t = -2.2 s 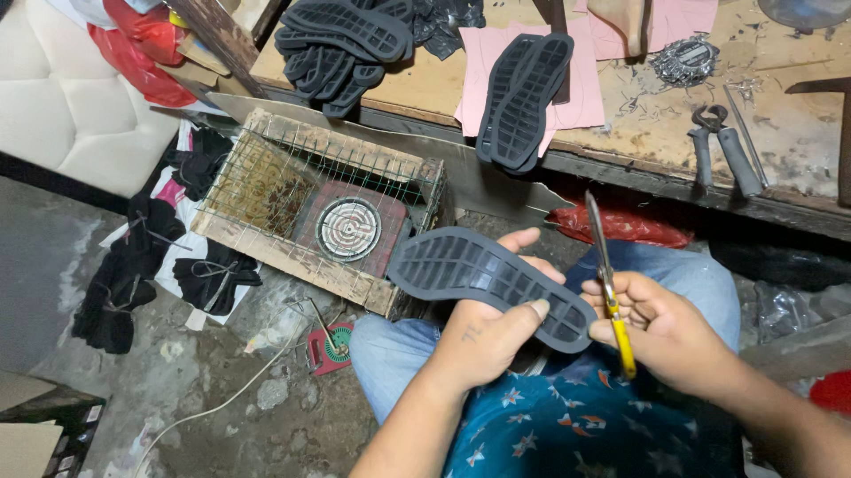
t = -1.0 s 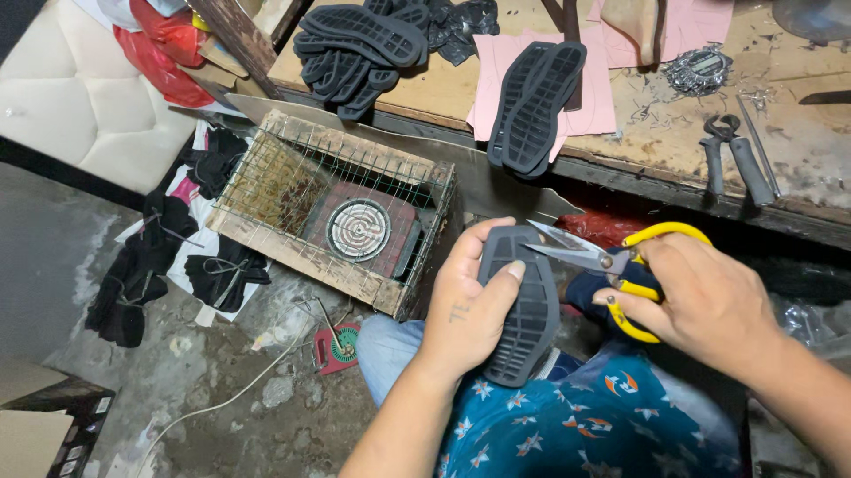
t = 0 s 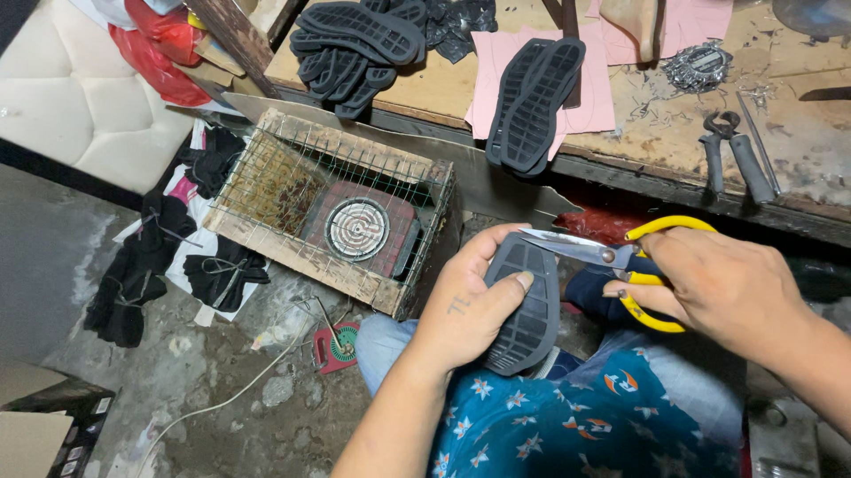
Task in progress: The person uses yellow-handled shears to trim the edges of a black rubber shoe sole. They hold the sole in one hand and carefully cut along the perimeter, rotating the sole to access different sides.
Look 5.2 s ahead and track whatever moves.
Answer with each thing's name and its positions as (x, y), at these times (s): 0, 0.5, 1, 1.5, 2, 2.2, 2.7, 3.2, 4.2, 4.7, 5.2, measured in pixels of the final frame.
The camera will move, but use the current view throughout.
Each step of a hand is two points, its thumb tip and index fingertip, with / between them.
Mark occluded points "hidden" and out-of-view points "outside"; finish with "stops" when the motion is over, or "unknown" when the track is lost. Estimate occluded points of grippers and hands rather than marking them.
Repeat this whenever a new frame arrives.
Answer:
yellow-handled shears: (617, 259) (618, 262) (580, 307) (698, 186) outside outside (801, 198) (661, 262) (618, 272) (616, 277) (613, 278)
black rubber shoe sole: (524, 303) (526, 306) (518, 283) (627, 159) outside (828, 101) (806, 115) stops
black rubber shoe sole: (540, 105) (540, 105) (540, 105) (540, 105) (540, 105) (544, 101) (540, 89) (567, 273) (541, 294) stops
left hand: (525, 282)/(533, 236) (529, 285)/(538, 241) (492, 238)/(481, 201) (453, 202)/(459, 193) (542, 184)/(526, 136) (536, 183)/(528, 135) (516, 145)/(513, 109) (514, 194)/(517, 172) (472, 234)/(543, 203) (474, 235)/(543, 206) (484, 241)/(549, 219)
right hand: (613, 299)/(652, 254) (618, 303)/(655, 261) (566, 339)/(563, 307) (685, 216)/(701, 188) (849, 90)/outside (794, 110)/(826, 110) (749, 209)/(776, 191) (638, 290)/(643, 255) (600, 319)/(631, 281) stops

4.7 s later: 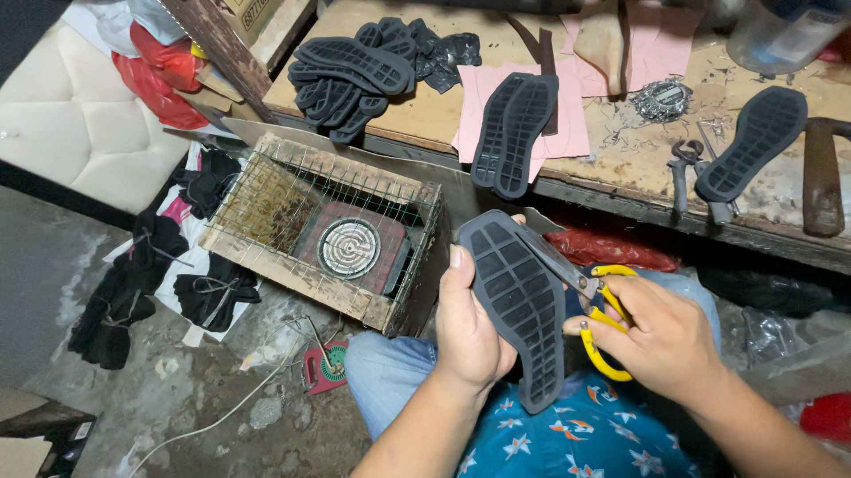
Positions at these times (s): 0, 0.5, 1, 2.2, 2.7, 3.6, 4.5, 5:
yellow-handled shears: (588, 288) (586, 289) (597, 288) (598, 292) (615, 275) (622, 267) (626, 274) (644, 274)
black rubber shoe sole: (519, 300) (522, 302) (526, 302) (526, 303) (533, 309) (522, 313) (526, 325) (550, 345)
left hand: (455, 249)/(517, 223) (465, 254)/(523, 234) (468, 254)/(531, 238) (470, 256)/(528, 236) (483, 246)/(536, 223) (490, 243)/(553, 263) (501, 254)/(560, 278) (556, 287)/(573, 301)
right hand: (579, 329)/(602, 295) (578, 329)/(604, 292) (597, 321)/(604, 284) (598, 329)/(614, 286) (603, 317)/(637, 266) (624, 308)/(655, 259) (625, 318)/(659, 278) (626, 314)/(615, 276)

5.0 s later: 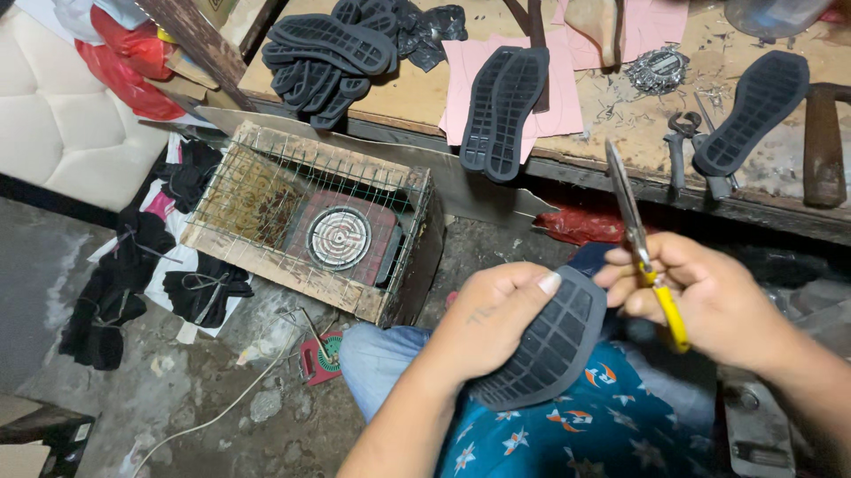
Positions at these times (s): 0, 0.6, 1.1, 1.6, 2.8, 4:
yellow-handled shears: (644, 259) (658, 245) (600, 293) (620, 279) (633, 290) (613, 282)
black rubber shoe sole: (548, 339) (563, 269) (458, 289) (481, 262) (525, 246) (525, 250)
left hand: (553, 278)/(571, 291) (550, 300)/(586, 305) (504, 290)/(481, 234) (521, 272)/(503, 216) (448, 205)/(531, 177) (472, 242)/(505, 193)
right hand: (626, 302)/(614, 261) (603, 294)/(594, 272) (590, 335)/(622, 286) (605, 322)/(640, 274) (597, 334)/(605, 302) (588, 329)/(622, 285)

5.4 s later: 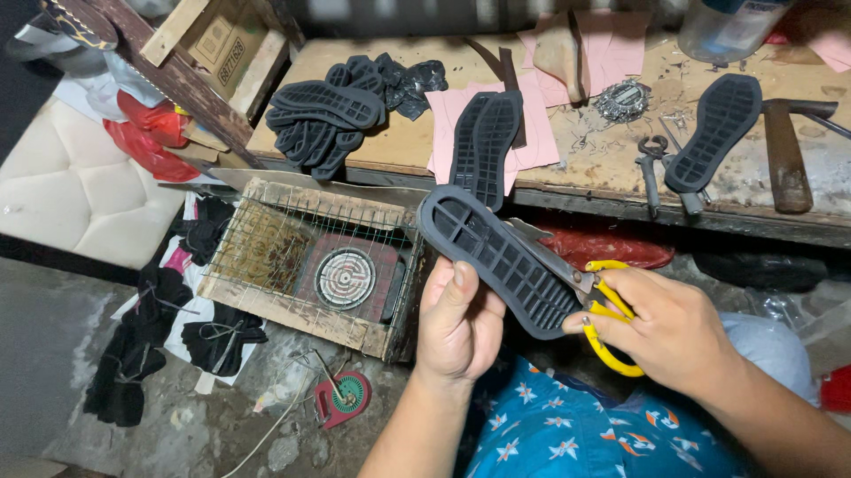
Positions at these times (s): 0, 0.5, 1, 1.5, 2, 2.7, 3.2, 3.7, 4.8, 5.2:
yellow-handled shears: (584, 283) (584, 278) (590, 272) (596, 269) (608, 279) (599, 263) (598, 267) (611, 269) (625, 263) (629, 265)
black rubber shoe sole: (500, 262) (506, 263) (520, 262) (531, 262) (550, 282) (535, 269) (537, 279) (534, 300) (514, 330) (508, 333)
left hand: (460, 264)/(484, 227) (469, 267)/(496, 234) (490, 269)/(520, 244) (500, 272)/(538, 251) (484, 262)/(539, 240) (474, 244)/(526, 227) (478, 252)/(526, 236) (477, 249)/(523, 226) (492, 253)/(536, 235) (494, 253)/(538, 241)
right hand: (568, 335)/(603, 297) (581, 327)/(599, 280) (583, 316)/(607, 267) (600, 306)/(618, 261) (596, 322)/(625, 273) (606, 301)/(621, 258) (598, 306)/(618, 261) (606, 313)/(632, 269) (618, 311)/(654, 254) (634, 313)/(657, 252)

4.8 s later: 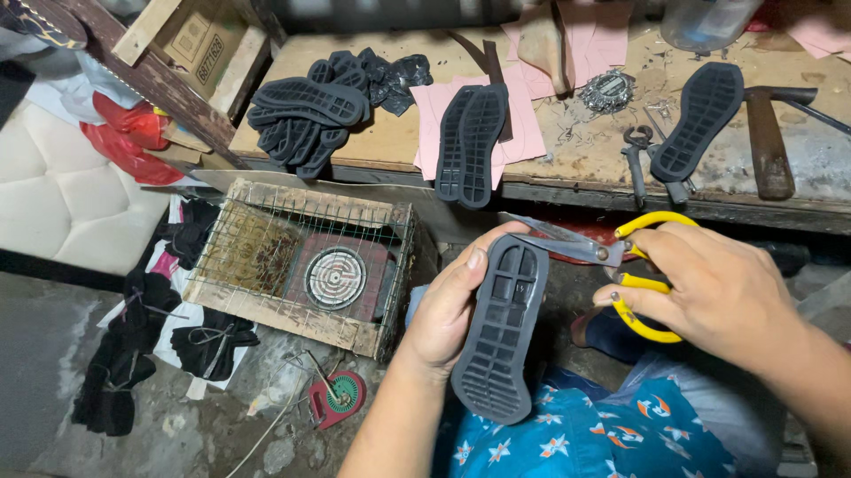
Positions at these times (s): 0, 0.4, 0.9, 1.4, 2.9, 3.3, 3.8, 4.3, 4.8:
yellow-handled shears: (612, 255) (616, 257) (616, 256) (623, 251) (583, 310) (582, 311) (582, 310) (591, 300) (588, 292)
black rubber shoe sole: (503, 327) (497, 329) (495, 331) (496, 330) (509, 259) (508, 245) (508, 257) (487, 256) (498, 277)
left hand: (478, 250)/(522, 229) (480, 249)/(525, 236) (479, 248)/(530, 233) (482, 250)/(530, 239) (535, 289)/(492, 230) (530, 289)/(488, 231) (527, 290)/(488, 237) (507, 288)/(460, 234) (440, 248)/(433, 222)
right hand: (606, 303)/(640, 245) (622, 305)/(643, 243) (624, 303)/(642, 245) (631, 300)/(648, 232) (583, 369)/(581, 309) (589, 357)/(589, 312) (583, 364)/(581, 314) (582, 349)/(593, 310) (580, 338)/(594, 297)

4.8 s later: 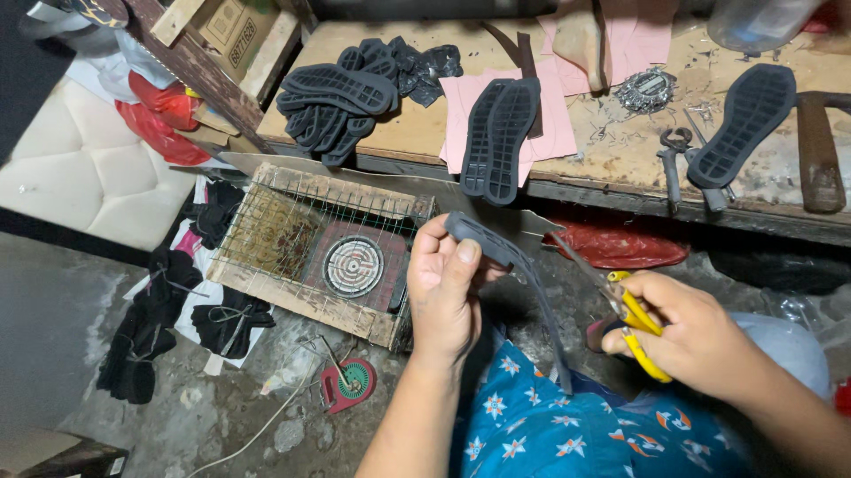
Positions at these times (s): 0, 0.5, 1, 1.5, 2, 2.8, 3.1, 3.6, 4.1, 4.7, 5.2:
yellow-handled shears: (616, 297) (597, 316) (605, 317) (605, 319) (601, 311) (595, 296) (589, 298) (587, 298) (652, 249) (599, 329) (593, 341)
black rubber shoe sole: (525, 276) (569, 308) (573, 304) (572, 301) (570, 299) (498, 264) (497, 260) (507, 265) (547, 331) (517, 266) (489, 259)
left hand: (468, 243)/(461, 217) (516, 255)/(505, 231) (528, 253)/(508, 235) (529, 257)/(510, 231) (529, 263)/(510, 235) (422, 234)/(496, 198) (420, 226)/(498, 188) (434, 237)/(511, 199) (551, 285)/(573, 245) (506, 260)/(507, 226) (488, 247)/(477, 211)
right hand: (604, 344)/(621, 303) (595, 354)/(588, 332) (607, 354)/(596, 328) (607, 359)/(595, 330) (596, 351)/(596, 328) (572, 344)/(571, 311) (567, 343)/(564, 318) (567, 344)/(563, 318) (628, 260)/(647, 230) (622, 370)/(575, 345) (602, 380)/(590, 377)

